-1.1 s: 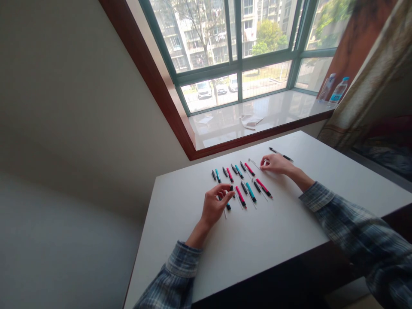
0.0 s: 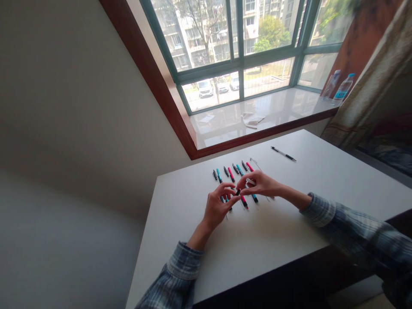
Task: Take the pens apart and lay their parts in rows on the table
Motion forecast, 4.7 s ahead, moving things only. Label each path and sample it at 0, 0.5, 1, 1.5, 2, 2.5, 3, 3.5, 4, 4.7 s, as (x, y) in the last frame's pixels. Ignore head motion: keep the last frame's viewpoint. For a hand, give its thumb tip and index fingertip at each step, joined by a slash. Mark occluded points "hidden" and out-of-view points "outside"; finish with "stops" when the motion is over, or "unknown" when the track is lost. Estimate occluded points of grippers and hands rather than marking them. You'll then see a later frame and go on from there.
clear pen barrel with black grip: (232, 194) (233, 194) (233, 192) (233, 190) (228, 189) (225, 191) (224, 189) (226, 189) (226, 188) (240, 187)
black pen cap: (238, 191) (242, 183) (236, 187) (234, 186) (253, 162) (254, 163) stops
left hand: (242, 197)/(237, 189) (241, 198)/(239, 184) (241, 194)/(233, 177) (240, 193)/(232, 177) (232, 188)/(231, 180) (233, 190)/(232, 182) (231, 189)/(231, 182) (232, 189)/(231, 182) (232, 189)/(232, 182) (239, 191)/(239, 187)
right hand: (242, 195)/(239, 190) (243, 181)/(242, 179) (239, 195)/(237, 187) (239, 203)/(236, 194) (252, 168)/(250, 160) (255, 168)/(249, 159) (258, 166)/(250, 158) (256, 166)/(250, 160) (256, 162)/(251, 159) (241, 190)/(242, 201)

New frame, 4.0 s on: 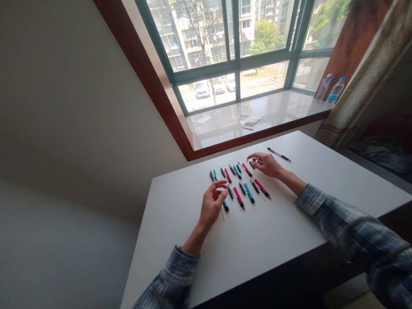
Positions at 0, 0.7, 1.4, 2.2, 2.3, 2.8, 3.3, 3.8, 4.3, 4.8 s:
clear pen barrel with black grip: (221, 190) (235, 189) (235, 182) (259, 152) (262, 157) (260, 164) (258, 167) stops
small pen tip: hidden hidden hidden (229, 187) (229, 188) (227, 190) (228, 190) (231, 194) (234, 193) (241, 169)
left hand: (228, 191)/(228, 183) (235, 192)/(235, 188) (232, 191)/(229, 188) (231, 190)/(229, 188) (230, 190)/(228, 189) (230, 191)/(227, 191) (231, 191)/(228, 190) (234, 194)/(230, 195) (236, 195)/(235, 197) (235, 195)/(233, 190)
right hand: (252, 163)/(247, 160) (238, 191)/(238, 202) (240, 179)/(239, 175) (262, 155)/(260, 154) (264, 159)/(260, 158) (260, 163)/(258, 163) (259, 167)/(257, 167) (241, 179)/(241, 179) (236, 194)/(233, 192) (244, 172)/(243, 173)

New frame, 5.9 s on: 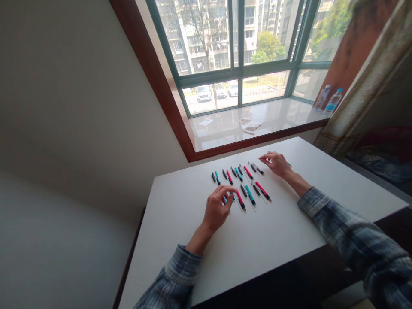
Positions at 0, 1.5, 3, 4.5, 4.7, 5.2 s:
clear pen with black grip: hidden (237, 172) (230, 187) (235, 185) (236, 187) (245, 179)
left hand: (231, 196)/(238, 194) (223, 185)/(222, 183) (218, 183)/(216, 200) (224, 185)/(225, 185) (223, 184)/(223, 185) (232, 191)/(230, 189)
right hand: (262, 159)/(259, 159) (239, 172)/(241, 171) (230, 194)/(229, 191) (230, 186)/(228, 194) (229, 193)/(230, 192) (229, 192)/(231, 190)

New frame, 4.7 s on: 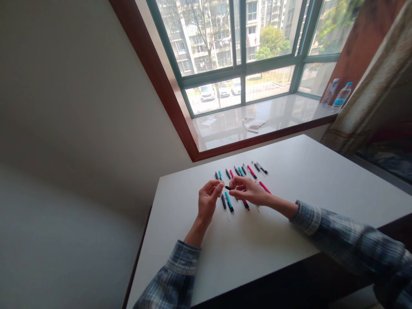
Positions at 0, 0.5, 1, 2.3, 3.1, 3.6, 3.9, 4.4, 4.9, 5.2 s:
clear pen with black grip: (230, 189) (239, 182) (240, 180) (270, 173) (254, 209) (249, 217) (245, 212) (244, 210) (247, 216) (248, 217)
left hand: (223, 184)/(224, 185) (233, 190)/(231, 189) (233, 191)/(232, 191) (218, 191)/(225, 187) (245, 200)/(251, 190) (240, 201)/(250, 206) (240, 200)/(248, 207) (241, 200)/(245, 204) (242, 201)/(241, 196) (241, 203)/(242, 192)
right hand: (229, 193)/(231, 191) (229, 192)/(231, 190) (230, 189)/(230, 190) (263, 179)/(262, 176) (254, 209)/(249, 212) (252, 212)/(244, 220) (248, 211)/(245, 220) (243, 212)/(237, 205) (248, 211)/(242, 215) (249, 210)/(242, 209)

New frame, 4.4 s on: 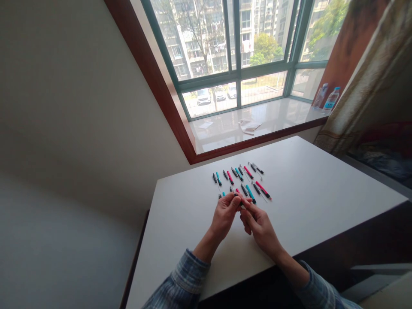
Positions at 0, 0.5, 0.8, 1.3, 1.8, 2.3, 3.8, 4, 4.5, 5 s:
clear pen with black grip: (243, 207) (245, 212) (246, 213) (246, 211) (248, 215) (245, 209) (240, 202) (228, 192) (232, 200) (232, 204)
left hand: (239, 197)/(243, 201) (240, 198)/(239, 193) (240, 199)/(240, 189) (240, 197)/(243, 191) (242, 201)/(240, 199) (246, 204)/(239, 202) (236, 197)/(239, 196) (223, 191)/(225, 188) (241, 200)/(241, 199) (245, 203)/(244, 208)
right hand: (241, 208)/(235, 202) (246, 207)/(241, 212) (247, 206)/(240, 206) (247, 208)/(240, 209) (247, 207)/(241, 212) (243, 216)/(247, 216) (247, 211)/(242, 216) (246, 212)/(241, 217) (249, 209)/(243, 213) (247, 211)/(242, 213)

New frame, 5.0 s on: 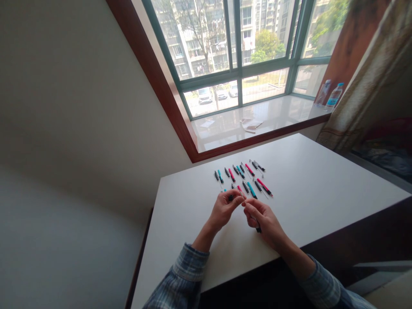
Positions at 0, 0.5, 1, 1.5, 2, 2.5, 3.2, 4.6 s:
clear pen with black grip: (232, 198) (224, 191) (210, 185) (222, 189) (223, 189) (225, 191) (232, 196) (242, 196)
thin pen refill: (245, 200) (239, 198) (239, 212) (276, 179) (272, 180) (269, 179) stops
black pen cap: (258, 228) (260, 228) (261, 220) (291, 188) (288, 188) (284, 187) (284, 188) (275, 165)
left hand: (245, 197)/(244, 202) (232, 188)/(233, 191) (217, 180)/(219, 181) (229, 183)/(230, 185) (231, 183)/(232, 186) (234, 185)/(234, 188) (242, 191)/(243, 193) (248, 199)/(250, 198)
right hand: (246, 205)/(242, 207) (247, 204)/(244, 207) (244, 218)/(247, 223) (282, 186)/(282, 185) (279, 187)/(278, 187) (277, 186)/(275, 186) (270, 186)/(270, 187) (268, 167)/(268, 166)

